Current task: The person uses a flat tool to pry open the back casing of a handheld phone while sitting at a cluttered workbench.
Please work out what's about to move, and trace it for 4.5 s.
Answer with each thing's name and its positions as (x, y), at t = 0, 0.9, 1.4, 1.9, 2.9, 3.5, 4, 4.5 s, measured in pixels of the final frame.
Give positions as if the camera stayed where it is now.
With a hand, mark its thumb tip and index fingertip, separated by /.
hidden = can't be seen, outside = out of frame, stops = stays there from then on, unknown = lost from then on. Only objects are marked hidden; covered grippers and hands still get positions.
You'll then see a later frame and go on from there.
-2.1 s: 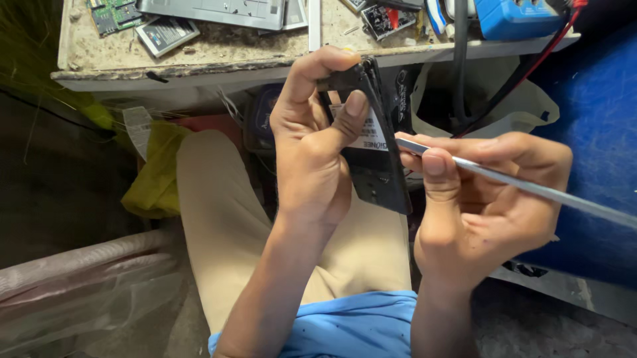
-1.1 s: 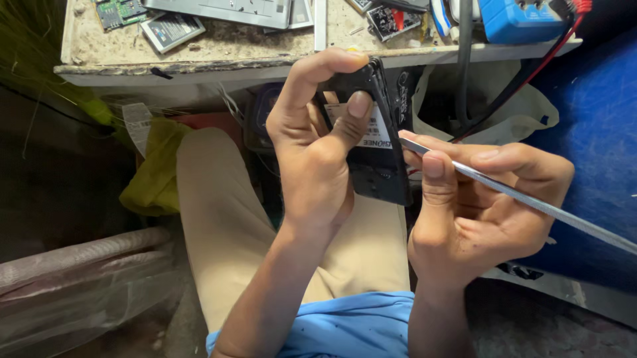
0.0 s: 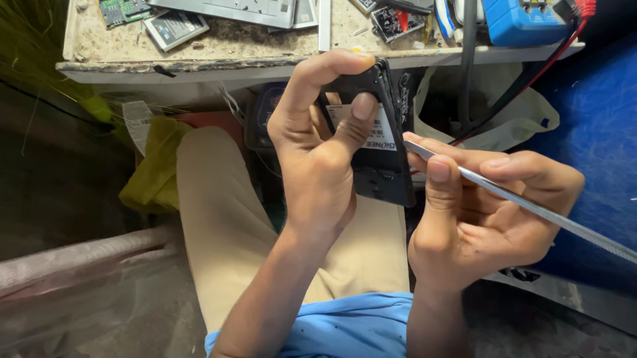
black smartphone with white label: (374, 133) (370, 132) (371, 132) (369, 137) (385, 136) (390, 145) (384, 139) (375, 138)
flat metal pry tool: (532, 208) (528, 209) (524, 206) (505, 214) (495, 218) (523, 129) (536, 170) (524, 198)
left hand: (380, 101)/(363, 82) (380, 98)/(352, 49) (379, 100)/(353, 51) (377, 105)/(361, 66) (388, 109)/(381, 93) (402, 110)/(392, 94) (383, 104)/(366, 75) (380, 100)/(365, 79)
right hand: (437, 149)/(486, 162) (438, 151)/(487, 172) (439, 149)/(486, 174) (430, 156)/(469, 179) (428, 138)/(447, 178) (435, 128)/(470, 146) (450, 147)/(477, 167) (428, 146)/(458, 177)

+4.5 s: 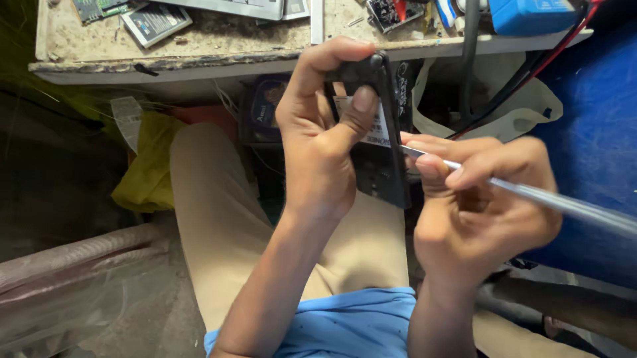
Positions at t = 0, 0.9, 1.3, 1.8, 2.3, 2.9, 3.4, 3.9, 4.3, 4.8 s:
black smartphone with white label: (372, 131) (378, 135) (372, 132) (374, 135) (381, 139) (378, 136) (377, 145) (370, 128) (341, 83) (307, 85)
flat metal pry tool: (527, 192) (529, 177) (519, 207) (515, 142) (518, 175) (520, 219) (508, 139) (520, 184) (529, 91) (501, 93)
left hand: (377, 91)/(360, 70) (374, 94)/(358, 58) (371, 91)/(353, 56) (378, 93)/(362, 65) (384, 98)/(371, 66) (384, 96)/(368, 71) (391, 107)/(384, 76) (369, 90)/(345, 48) (320, 65)/(343, 20) (206, 75)/(316, 14)
right hand: (427, 139)/(459, 171) (451, 153)/(480, 171) (430, 164)/(460, 191) (420, 155)/(458, 164) (454, 162)/(476, 182) (452, 184)/(476, 207) (427, 171)/(459, 181) (428, 167)/(457, 186) (446, 96)/(472, 112) (399, 96)/(432, 109)

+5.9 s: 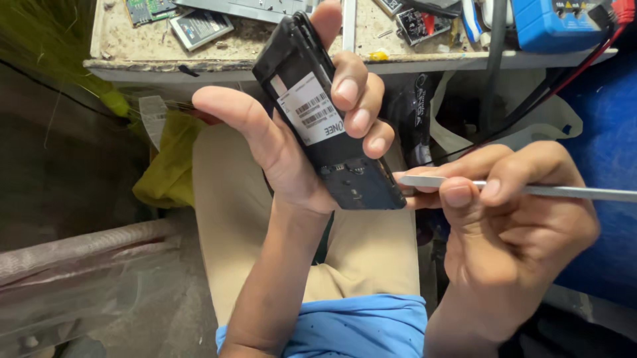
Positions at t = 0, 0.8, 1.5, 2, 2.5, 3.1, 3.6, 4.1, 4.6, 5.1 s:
black smartphone with white label: (324, 117) (322, 118) (329, 110) (339, 124) (333, 120) (326, 124) (335, 113) (338, 102) (390, 94) (395, 126)
flat metal pry tool: (538, 190) (539, 214) (542, 158) (483, 122) (541, 192) (538, 217) (534, 193) (500, 166) (498, 208) (492, 255)
left hand: (197, 105)/(330, 24) (193, 111)/(330, 17) (225, 136)/(340, 36) (239, 143)/(355, 51) (204, 133)/(335, 34) (186, 149)/outside (195, 97)/(336, 55) (241, 61)/(347, 30) (409, 107)/(357, 26) (431, 135)/(383, 10)
right hand: (452, 171)/(476, 191) (448, 174)/(477, 209) (432, 141)/(478, 175) (434, 169)/(471, 167) (468, 184)/(448, 181) (451, 193)/(447, 194) (469, 172)/(459, 174) (440, 140)/(433, 138) (413, 171)/(411, 160) (446, 186)/(452, 181)

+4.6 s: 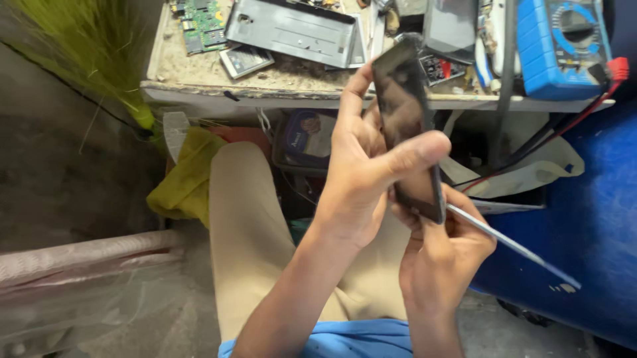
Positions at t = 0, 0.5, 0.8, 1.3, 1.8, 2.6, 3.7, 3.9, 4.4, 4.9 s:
black smartphone with white label: (409, 129) (415, 159) (430, 177) (432, 207) (433, 166) (396, 176) (379, 187) (381, 194) (373, 191) (372, 193)
flat metal pry tool: (503, 239) (499, 282) (615, 261) (620, 166) (579, 210) (527, 275) (595, 300) (578, 309) (593, 311) (566, 322)
left hand: (432, 146)/(383, 69) (450, 171)/(409, 59) (462, 204)/(432, 69) (441, 208)/(498, 149) (339, 92)/(460, 138) (248, 138)/(355, 116) (223, 147)/(334, 146) (220, 152)/(337, 153) (212, 154)/(328, 152) (200, 159)/(334, 171)
right hand: (425, 199)/(423, 188) (458, 215)/(462, 211) (551, 211)/(553, 178) (516, 141)/(519, 118) (516, 135)/(526, 126) (496, 215)/(511, 200) (512, 242)/(551, 267) (505, 237)/(531, 262) (511, 245)/(545, 280) (495, 247)/(531, 272)

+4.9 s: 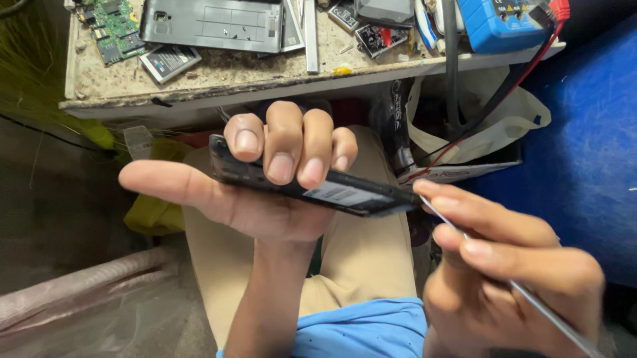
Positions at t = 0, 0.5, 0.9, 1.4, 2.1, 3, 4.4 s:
black smartphone with white label: (315, 182) (321, 170) (321, 170) (316, 174) (318, 178) (334, 185) (318, 180)
flat metal pry tool: (520, 288) (539, 156) (495, 128) (522, 187) (511, 217) (524, 180) (526, 240)
left hand: (128, 177)/(250, 169) (156, 176)/(292, 155) (158, 151)/(292, 148) (138, 162)/(284, 155) (161, 206)/(305, 172) (167, 193)/(307, 172) (160, 193)/(299, 167)
right hand: (445, 218)/(481, 241) (435, 175)/(464, 181) (425, 186)/(448, 184) (422, 180)/(456, 191) (431, 183)/(444, 196) (431, 185)/(460, 194) (415, 189)/(440, 204)

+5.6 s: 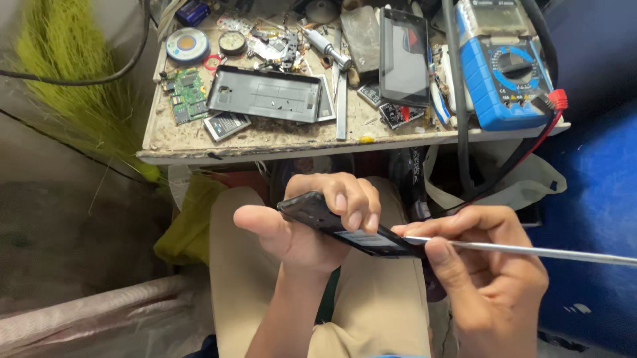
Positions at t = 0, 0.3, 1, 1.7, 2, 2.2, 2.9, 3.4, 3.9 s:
flat metal pry tool: (527, 251) (524, 266) (527, 272) (491, 190) (513, 230) (505, 243) (495, 283) stops
left hand: (230, 218)/(340, 223) (228, 219)/(341, 224) (222, 214)/(347, 218) (270, 163)/(362, 213) (252, 159)/(334, 210) (244, 161)/(327, 211) (231, 166)/(325, 216) stops
right hand: (435, 240)/(450, 233) (427, 245)/(441, 250) (433, 244)/(430, 251) (432, 221)/(419, 228) (449, 226)/(430, 233) (433, 232)/(439, 235) (428, 247)/(430, 252) (424, 243)/(428, 252) (427, 238)/(425, 248)

